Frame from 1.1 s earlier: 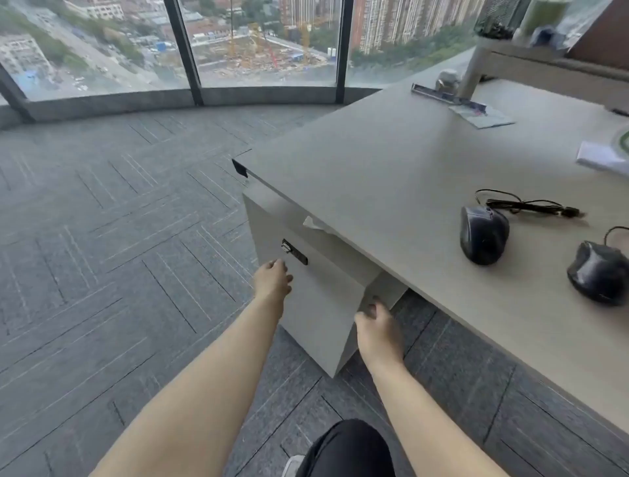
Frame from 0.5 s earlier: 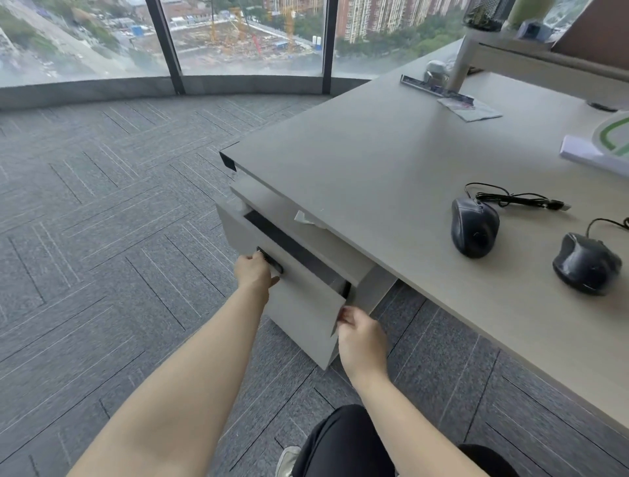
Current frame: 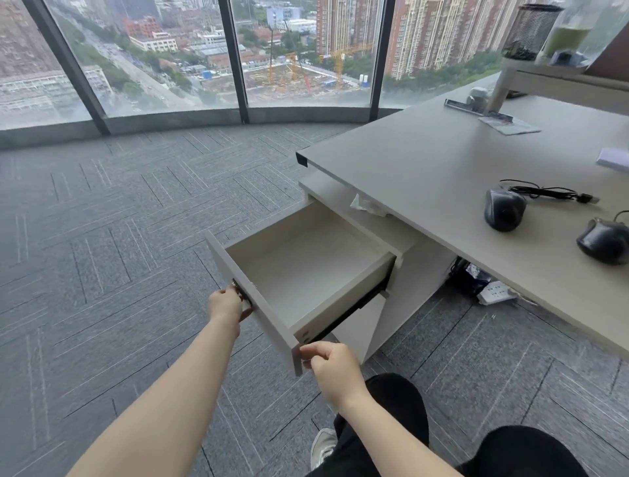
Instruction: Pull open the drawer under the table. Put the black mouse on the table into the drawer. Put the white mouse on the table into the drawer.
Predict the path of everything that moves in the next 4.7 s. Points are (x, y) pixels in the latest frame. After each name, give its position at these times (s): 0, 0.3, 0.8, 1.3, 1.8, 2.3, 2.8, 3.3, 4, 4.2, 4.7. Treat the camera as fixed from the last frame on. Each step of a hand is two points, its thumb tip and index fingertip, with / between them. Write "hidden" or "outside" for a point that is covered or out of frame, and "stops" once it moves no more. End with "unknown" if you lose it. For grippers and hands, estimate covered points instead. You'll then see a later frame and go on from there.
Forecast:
beige drawer: (300, 277) (286, 288) (284, 279) stops
black wired mouse: (504, 208) (504, 208) (504, 208) (511, 200) (476, 106) (291, 164) (288, 263) (298, 276) stops
black wired mouse: (604, 240) (604, 240) (604, 240) (598, 227) (611, 143) (356, 191) (332, 254) (337, 268) stops
left hand: (233, 286)/(240, 288) (206, 304)/(216, 304) (371, 214)/(377, 208) (525, 211)/(497, 190) (488, 120)/(464, 83) (302, 175)/(281, 152) (298, 271)/(281, 257) (300, 224)/(301, 221) outside outside outside/(606, 218)
right hand: (316, 362)/(295, 356) (286, 388)/(260, 387) (535, 246)/(529, 225) (581, 230)/(618, 215) (585, 164)/(624, 115) (345, 204)/(353, 171) (326, 268)/(327, 249) (344, 227)/(337, 214) outside outside outside

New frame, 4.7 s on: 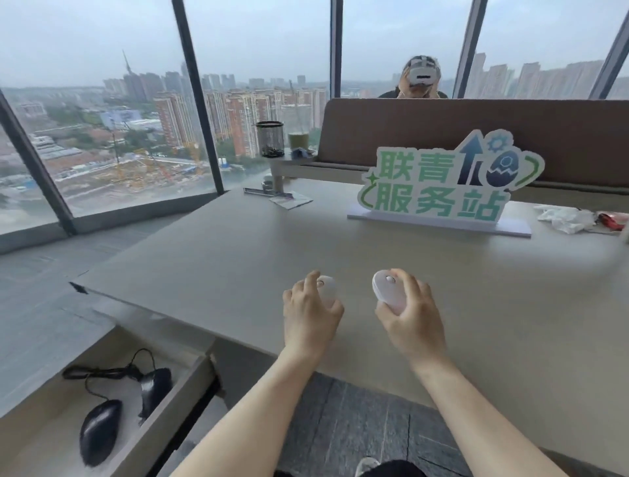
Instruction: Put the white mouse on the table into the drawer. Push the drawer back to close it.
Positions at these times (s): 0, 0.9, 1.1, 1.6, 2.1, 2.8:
beige drawer: (98, 418) (98, 418) (98, 418) (98, 418) (100, 431) (163, 358)
white wireless mouse: (325, 291) hidden hidden outside outside hidden
white wireless mouse: (389, 290) outside outside outside outside hidden
left hand: (335, 299)/(319, 273) outside outside outside outside (137, 387)/(134, 363)
right hand: (382, 305)/(387, 275) outside/(61, 464) outside/(72, 467) outside outside (185, 389)/(218, 369)

